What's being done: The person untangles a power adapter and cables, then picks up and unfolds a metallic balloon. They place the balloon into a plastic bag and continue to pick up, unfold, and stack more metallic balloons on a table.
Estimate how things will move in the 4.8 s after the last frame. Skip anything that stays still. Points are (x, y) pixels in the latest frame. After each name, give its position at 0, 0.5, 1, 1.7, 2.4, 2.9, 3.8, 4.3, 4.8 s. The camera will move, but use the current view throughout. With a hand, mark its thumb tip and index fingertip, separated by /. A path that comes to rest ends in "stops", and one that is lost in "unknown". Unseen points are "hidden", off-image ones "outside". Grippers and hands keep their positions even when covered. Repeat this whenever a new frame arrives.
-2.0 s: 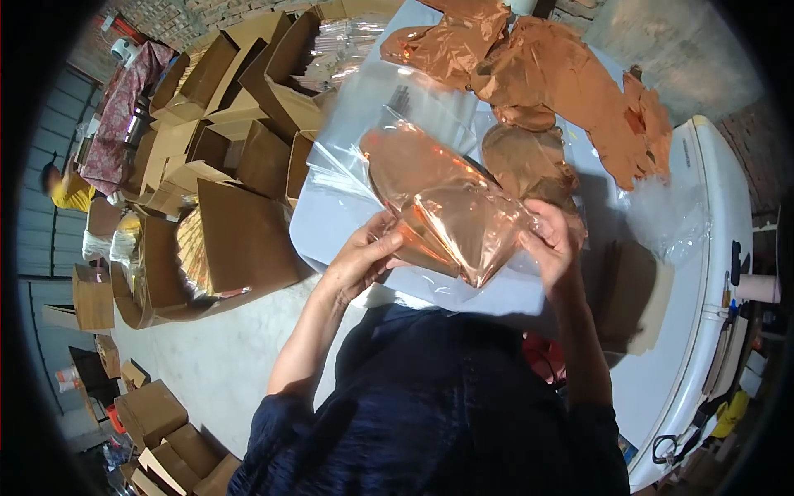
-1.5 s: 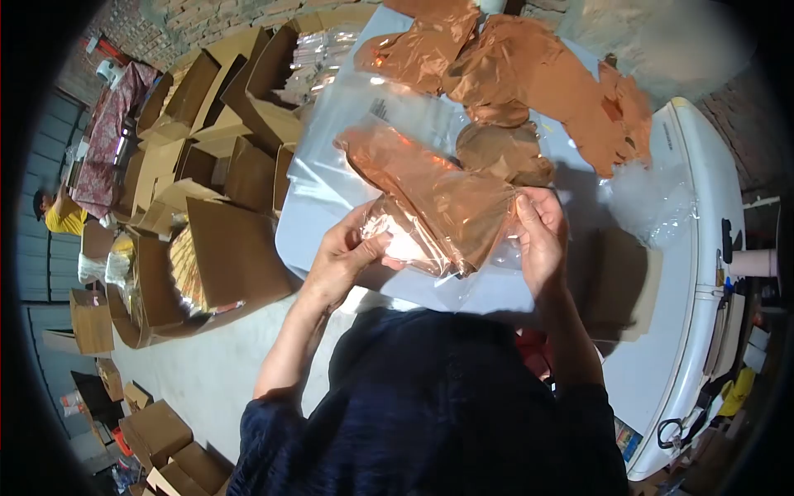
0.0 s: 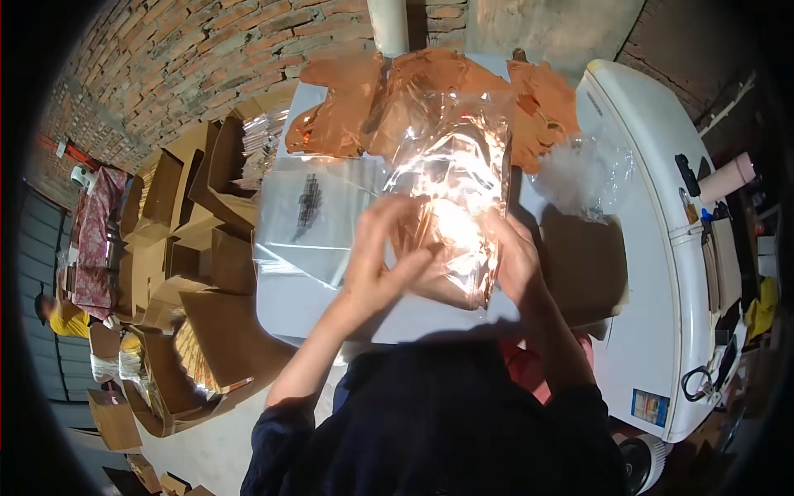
folded bundle of copper foil balloons: (457, 217) (449, 218) (449, 216) (438, 197) (401, 185) (426, 167) (413, 258) (413, 279) (432, 286)
clear plastic bag with small white label: (453, 205) (447, 212) (445, 213) (437, 188) (394, 179) (426, 164) (415, 254) (413, 272) (434, 276)
left hand: (427, 254)/(405, 201) (462, 296)/(455, 250) (445, 265)/(438, 258) (367, 180)/(377, 183) (330, 129)/(341, 123) (406, 187)/(290, 86) (370, 220)/(379, 210) (444, 221)/(445, 198) (415, 258)/(397, 252)
right hand: (495, 213)/(474, 205) (493, 212)/(476, 205) (491, 209)/(474, 204) (489, 208)/(469, 192) (476, 208)/(460, 187) (508, 163)/(504, 160) (481, 223)/(478, 229) (473, 216)/(471, 220) (499, 210)/(486, 218)

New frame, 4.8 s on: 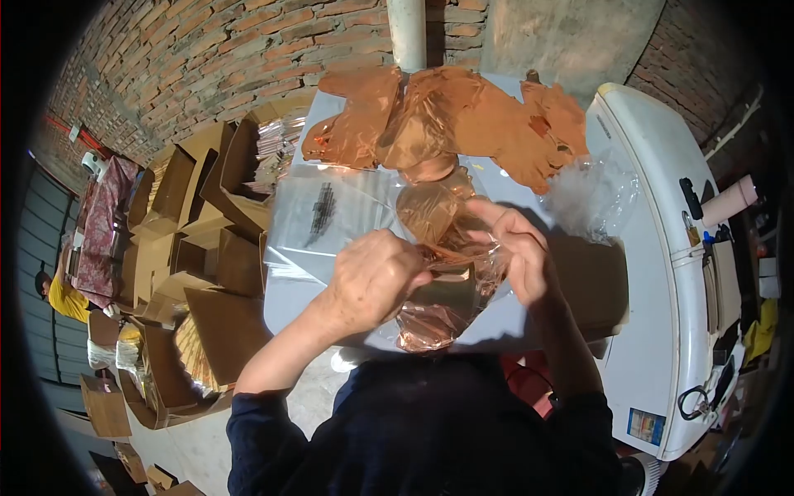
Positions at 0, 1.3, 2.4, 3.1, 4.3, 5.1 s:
folded bundle of copper foil balloons: (444, 298) (416, 275) (406, 213) (398, 158) (415, 243) (407, 329)
clear plastic bag with small white label: (447, 288) (416, 255) (406, 199) (419, 152) (427, 261) (416, 336)
left hand: (430, 270)/(415, 263) (343, 250)/(348, 220) (301, 176)/(310, 134) (322, 151)/(318, 144) (389, 281)/(387, 246) (362, 353)/(368, 319)
right hand: (509, 229)/(497, 235) (460, 266)/(448, 256) (518, 233)/(504, 230) (553, 199)/(561, 194) (484, 247)/(486, 213) (438, 335)/(438, 282)

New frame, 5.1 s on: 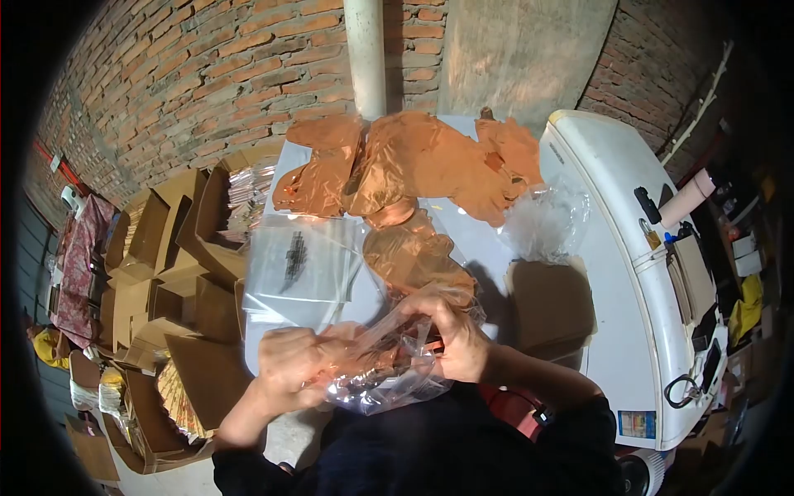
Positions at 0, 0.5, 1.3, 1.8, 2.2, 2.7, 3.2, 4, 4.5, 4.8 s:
folded bundle of copper foil balloons: (378, 357) (383, 366) (364, 367) (368, 360) (377, 348) (362, 357) (367, 369) (453, 279) (422, 285) (422, 284)
clear plastic bag with small white label: (387, 362) (388, 362) (366, 361) (366, 351) (377, 348) (360, 354) (361, 362) (330, 372) (212, 351) (190, 351)
left hand: (340, 380)/(343, 349) (345, 372)/(348, 352) (308, 350)/(302, 332) (307, 333)/(317, 302) (324, 296)/(332, 307) (282, 311)/(290, 312) (319, 313)/(324, 315) (257, 345)/(262, 345) (166, 365)/(164, 357) (168, 392)/(173, 385)
right hand: (408, 361)/(402, 314) (406, 380)/(383, 345) (391, 385)/(376, 356) (405, 368)/(388, 340) (537, 314)/(499, 295) (462, 332)/(459, 301) (373, 384)/(371, 358) (495, 257)/(482, 247) (469, 271)/(451, 253) (465, 259)/(450, 248)

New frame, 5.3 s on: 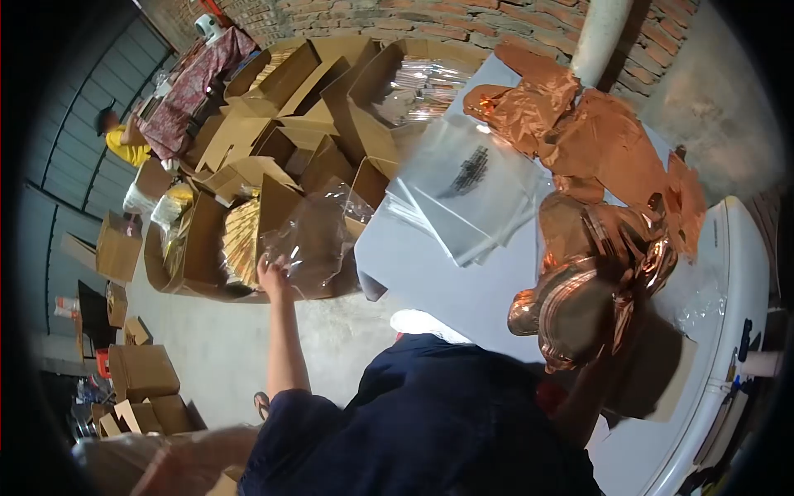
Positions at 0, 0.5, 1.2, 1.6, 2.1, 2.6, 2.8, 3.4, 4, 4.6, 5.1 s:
folded bundle of copper foil balloons: (593, 283) (591, 279) (560, 278) (571, 296) (542, 184) (523, 201) (522, 197) (520, 242) (496, 324) (478, 338) (466, 366)
clear plastic bag with small white label: (313, 238) (319, 266) hidden hidden hidden hidden hidden hidden hidden hidden hidden
left hand: (273, 262)/(267, 252) (308, 287)/(306, 285) (477, 257)/(510, 234) (536, 295)/(585, 302) (544, 203)/(561, 200) (484, 194)/(499, 195) (499, 205)/(509, 200) (483, 214)/(497, 215) (447, 290)/(460, 293) (431, 317)/(444, 321) (419, 321)/(429, 325)
right hand: (641, 286)/(632, 267) (636, 278)/(626, 260) (599, 254)/(582, 244) (602, 268)/(580, 248) (642, 262)/(594, 233) (640, 279)/(644, 255) (632, 246)/(593, 222) (601, 256)/(578, 249) (580, 330)/(556, 326) (570, 328)/(540, 332) (557, 353)/(537, 350)

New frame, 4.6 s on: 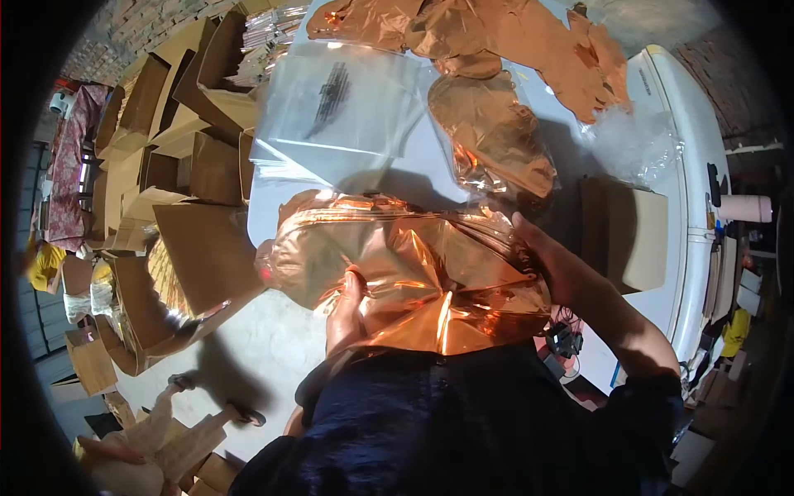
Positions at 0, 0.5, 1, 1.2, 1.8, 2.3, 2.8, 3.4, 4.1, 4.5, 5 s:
folded bundle of copper foil balloons: (409, 275) (412, 309) (414, 318) (417, 310) (430, 264) (426, 228) (478, 201) (472, 206) (441, 229) (125, 135) (101, 134)
spread stack of copper foil balloons: (496, 31) (496, 31) (496, 31) (496, 31) (496, 31) (496, 31) (496, 31) (496, 31) (496, 31) (496, 31) (472, 33)
left hand: (348, 274)/(368, 269) (338, 283)/(355, 280) (346, 268)/(355, 267) (344, 255)/(351, 255) (341, 249)/(346, 250) (311, 286)/(313, 285) (511, 225)/(449, 23) (442, 172)/(433, 103) (323, 304)/(315, 221) unknown
right hand: (513, 224)/(480, 240) (510, 256)/(486, 258) (506, 293)/(484, 286) (517, 275)/(496, 275) (557, 253)/(542, 245) (581, 171)/(568, 168) (529, 137)/(490, 119) (516, 137)/(490, 128) (529, 59)/(477, 27) (515, 59)/(506, 28) outside

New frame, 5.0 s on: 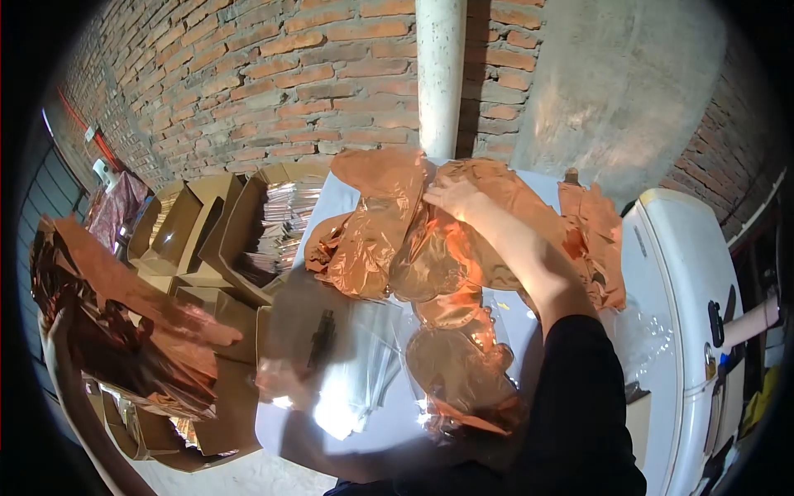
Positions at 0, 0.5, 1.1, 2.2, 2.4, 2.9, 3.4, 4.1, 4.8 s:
folded bundle of copper foil balloons: (130, 325) (182, 248) (180, 238) (278, 160) (282, 160) (383, 109) (486, 188) (478, 205) (490, 221)
spread stack of copper foil balloons: (465, 236) (472, 238) (477, 236) (501, 273) (495, 288) (507, 307) (506, 316) (509, 318) (475, 175)
left hand: (62, 307)/(61, 286) (112, 222)/(111, 212) (127, 195)/(133, 183) (254, 84)/(258, 71) (265, 79)/(275, 69) (435, 23)/outside (484, 222)/(495, 216) (475, 253)/(496, 224) (486, 218)/(507, 226)
right hand: (448, 203)/(426, 196) (460, 199)/(442, 194) (461, 199)/(451, 199) (513, 214)/(516, 214) (527, 232)/(528, 231) (553, 256)/(553, 259) (554, 278)/(555, 272) (567, 249)/(563, 242) (631, 113)/(616, 124)

